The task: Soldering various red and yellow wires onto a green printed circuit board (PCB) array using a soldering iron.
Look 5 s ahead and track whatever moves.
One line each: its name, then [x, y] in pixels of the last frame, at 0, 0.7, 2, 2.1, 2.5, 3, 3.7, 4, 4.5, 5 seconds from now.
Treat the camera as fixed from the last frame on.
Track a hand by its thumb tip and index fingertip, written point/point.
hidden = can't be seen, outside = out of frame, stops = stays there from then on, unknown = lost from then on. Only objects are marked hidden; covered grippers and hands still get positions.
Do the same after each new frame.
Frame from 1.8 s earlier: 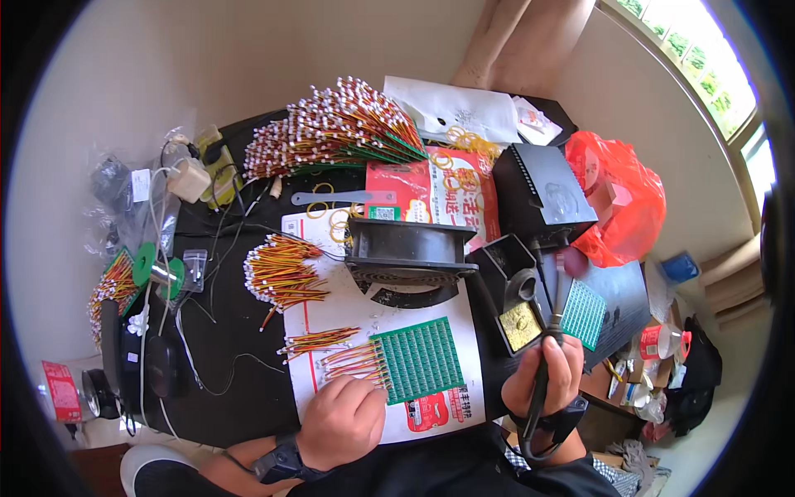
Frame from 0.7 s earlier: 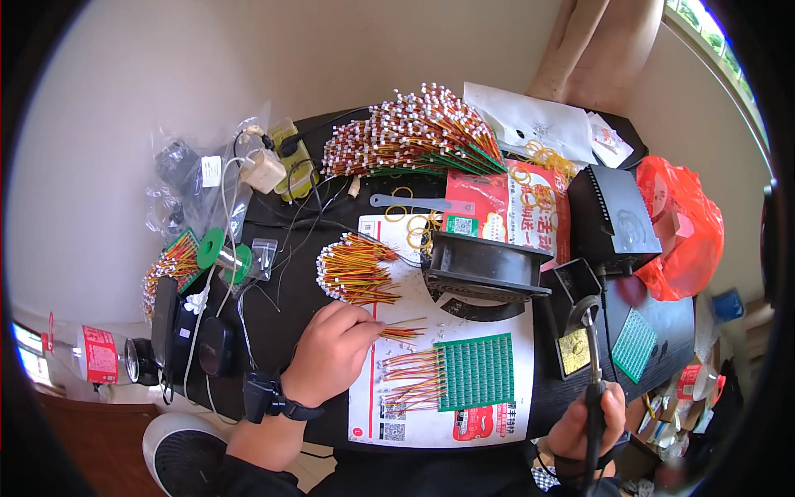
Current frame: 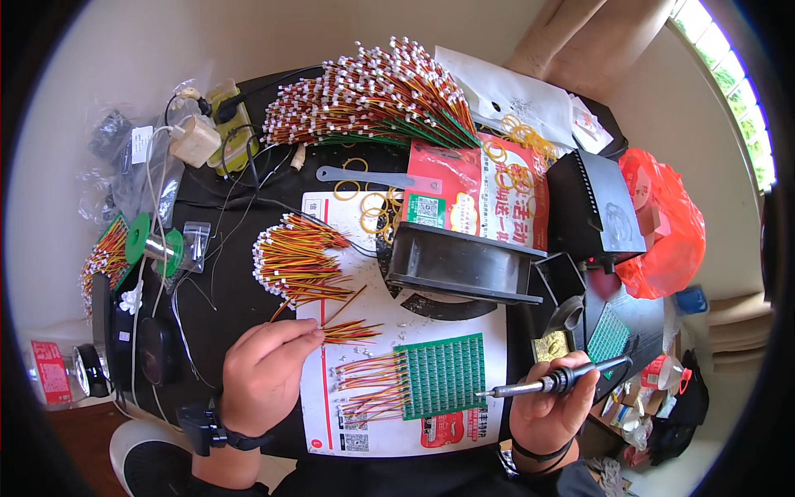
soldering iron with black handle: [559, 380] [531, 426] [583, 361] [585, 363] [589, 370] [589, 371] [584, 378] [570, 406] [477, 422] [456, 409]
red and yellow connector wire: hidden hidden [286, 334] [287, 331] [291, 335] [296, 336] [298, 348] [396, 405] [372, 394] [338, 385]
left hand: [308, 345]/[316, 335] [311, 352]/[316, 335] [288, 370]/[301, 367] [291, 370]/[300, 364] [303, 377]/[304, 366] [309, 376]/[310, 368] [315, 378]/[317, 371] [379, 416]/[397, 407] [356, 425]/[349, 382] [363, 411]/[356, 369]
right hand: [598, 376]/[557, 364] [517, 458]/[547, 415] [612, 354]/[580, 344] [614, 354]/[582, 344] [616, 362]/[584, 356] [625, 362]/[586, 364] [621, 385]/[585, 373] [587, 426]/[584, 389] [461, 426]/[458, 435] [438, 427]/[428, 414]

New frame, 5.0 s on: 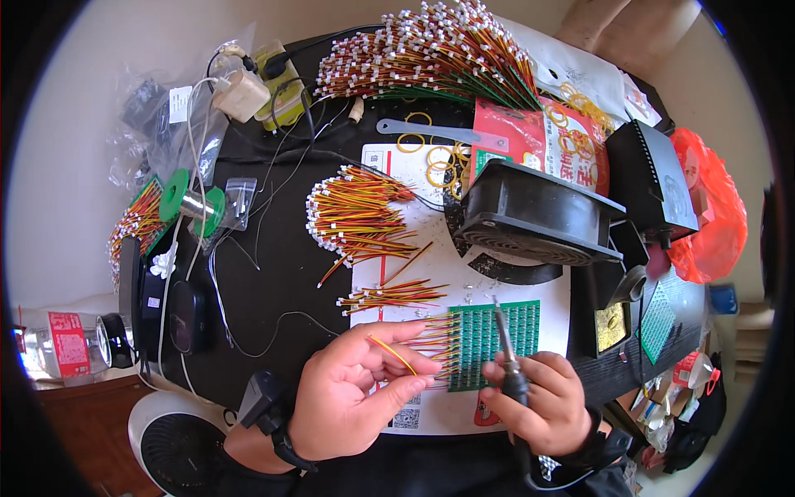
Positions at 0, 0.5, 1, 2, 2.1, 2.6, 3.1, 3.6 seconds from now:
soldering iron with black handle: [514, 384] [554, 411] [536, 419] [530, 418] [528, 417] [526, 409] [536, 416] [529, 411]
red and yellow connector wire: [394, 354] [420, 392] [449, 395] hidden hidden hidden hidden hidden
left hand: [419, 383]/[415, 336] [413, 379]/[425, 377] [435, 401]/[452, 390] [431, 400]/[447, 387] unknown
right hand: [492, 404]/[486, 389] [511, 433]/[555, 392] [533, 427]/[555, 406] [518, 426]/[539, 407] [518, 426]/[537, 405] [523, 416]/[541, 397] [535, 422]/[554, 405] [528, 419]/[546, 399]

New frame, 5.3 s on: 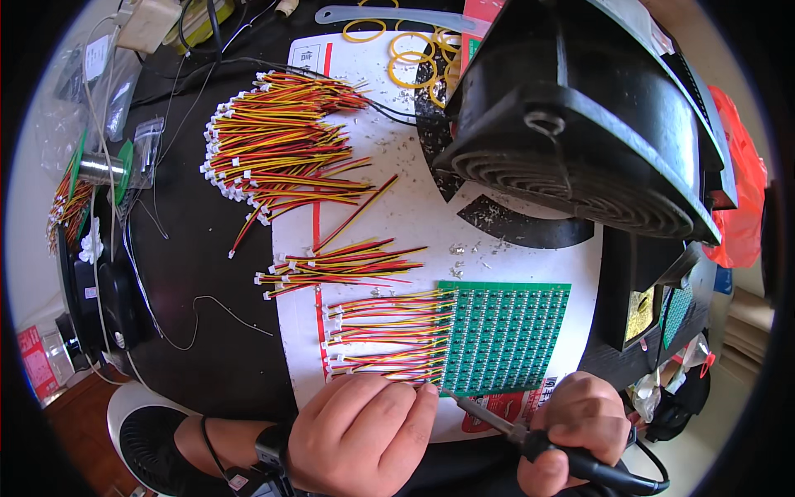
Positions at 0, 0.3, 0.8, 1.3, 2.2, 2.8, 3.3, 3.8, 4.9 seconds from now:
soldering iron with black handle: [537, 445] [528, 447] [522, 447] [520, 442] [545, 449] [548, 444] [544, 440] [538, 445] [533, 443]
red and yellow connector wire: hidden hidden hidden hidden hidden hidden [303, 357] [406, 447] hidden
left hand: [410, 405]/[427, 392] [411, 402]/[427, 391] [409, 402]/[424, 393] [407, 404]/[424, 390] [412, 403]/[430, 387] [285, 288]/[281, 273] [269, 349]/[273, 325] [388, 415]/[402, 412] [400, 401]/[423, 391]
right hand: [529, 451]/[560, 423] [524, 463]/[552, 441] [509, 458]/[541, 438] [508, 457]/[541, 436] [556, 464]/[576, 436] [550, 453]/[571, 427] [545, 452]/[568, 424] [539, 454]/[562, 427] [535, 449]/[559, 430]

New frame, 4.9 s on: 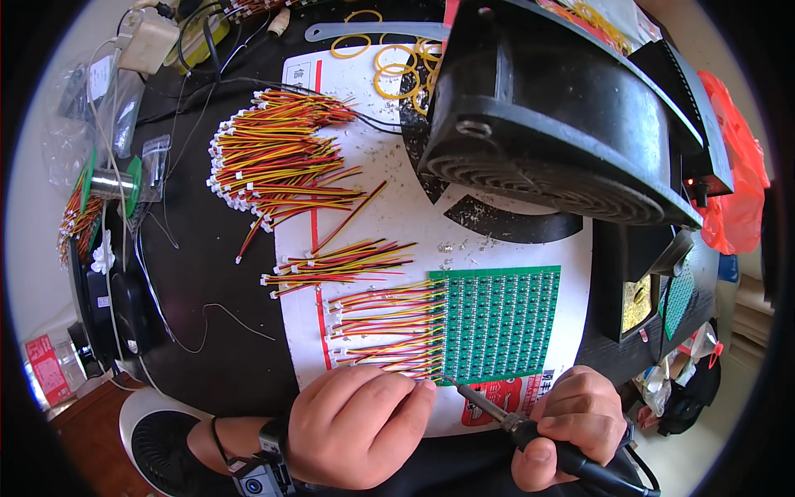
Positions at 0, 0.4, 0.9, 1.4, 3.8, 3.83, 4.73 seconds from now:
soldering iron with black handle: [529, 435] [527, 437] [536, 444] [530, 438] [528, 440] [528, 439] [549, 441]
left hand: [402, 397]/[423, 386] [399, 397]/[423, 382] [401, 400]/[425, 383] [415, 400]/[432, 392] [411, 402]/[431, 389] [411, 402]/[431, 389] [409, 413]/[417, 403]
right hand: [531, 441]/[555, 422] [514, 446]/[542, 426] [532, 449]/[556, 430] [530, 445]/[552, 426] [531, 451]/[552, 429] [532, 450]/[552, 428] [549, 465]/[574, 429]

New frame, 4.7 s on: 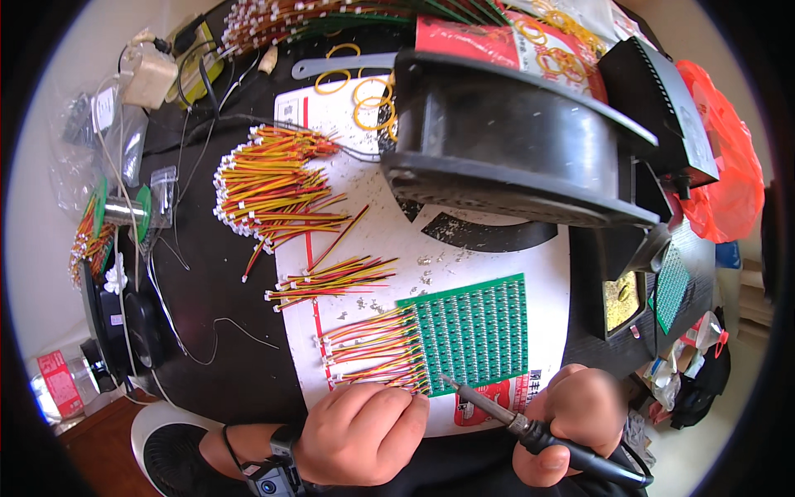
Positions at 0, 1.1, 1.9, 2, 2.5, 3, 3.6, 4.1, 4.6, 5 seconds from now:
soldering iron with black handle: [535, 435] [537, 431] [539, 434] [540, 433] [532, 438] [530, 442] [527, 440] [495, 438] [488, 430] [486, 434]
green PCB array with attached wires: [470, 334] [460, 341] [450, 350] stops
left hand: [407, 414]/[413, 404] [363, 405]/[368, 397] [344, 398]/[345, 393] [344, 401]/[347, 395] [384, 406]/[384, 395] [372, 410]/[390, 408] [359, 395]/[368, 392] [366, 401]/[373, 397] [379, 399]/[389, 387] [381, 407]/[392, 393]
right hand: [535, 458]/[561, 423] [512, 449]/[552, 418] [534, 465]/[560, 418] [535, 462]/[561, 419] [529, 467]/[559, 425] [523, 472]/[551, 428] [516, 476]/[548, 433] [483, 460]/[517, 427] [476, 443]/[508, 419] [465, 448]/[504, 425]

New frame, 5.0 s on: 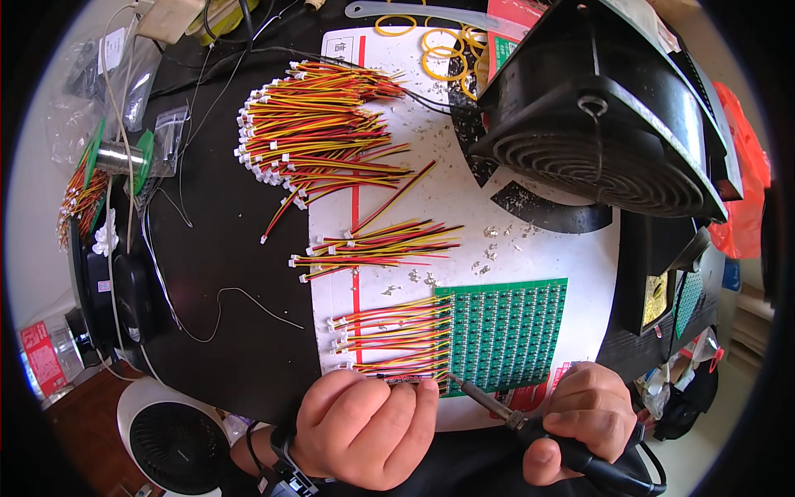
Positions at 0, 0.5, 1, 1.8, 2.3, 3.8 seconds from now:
soldering iron with black handle: [533, 431] [538, 432] [534, 432] [540, 435] [529, 433] [560, 437]
right hand: [511, 447]/[551, 421] [519, 446]/[557, 419] [516, 447]/[552, 419] [519, 455]/[559, 430] [525, 451]/[557, 425] [563, 458]/[589, 424]

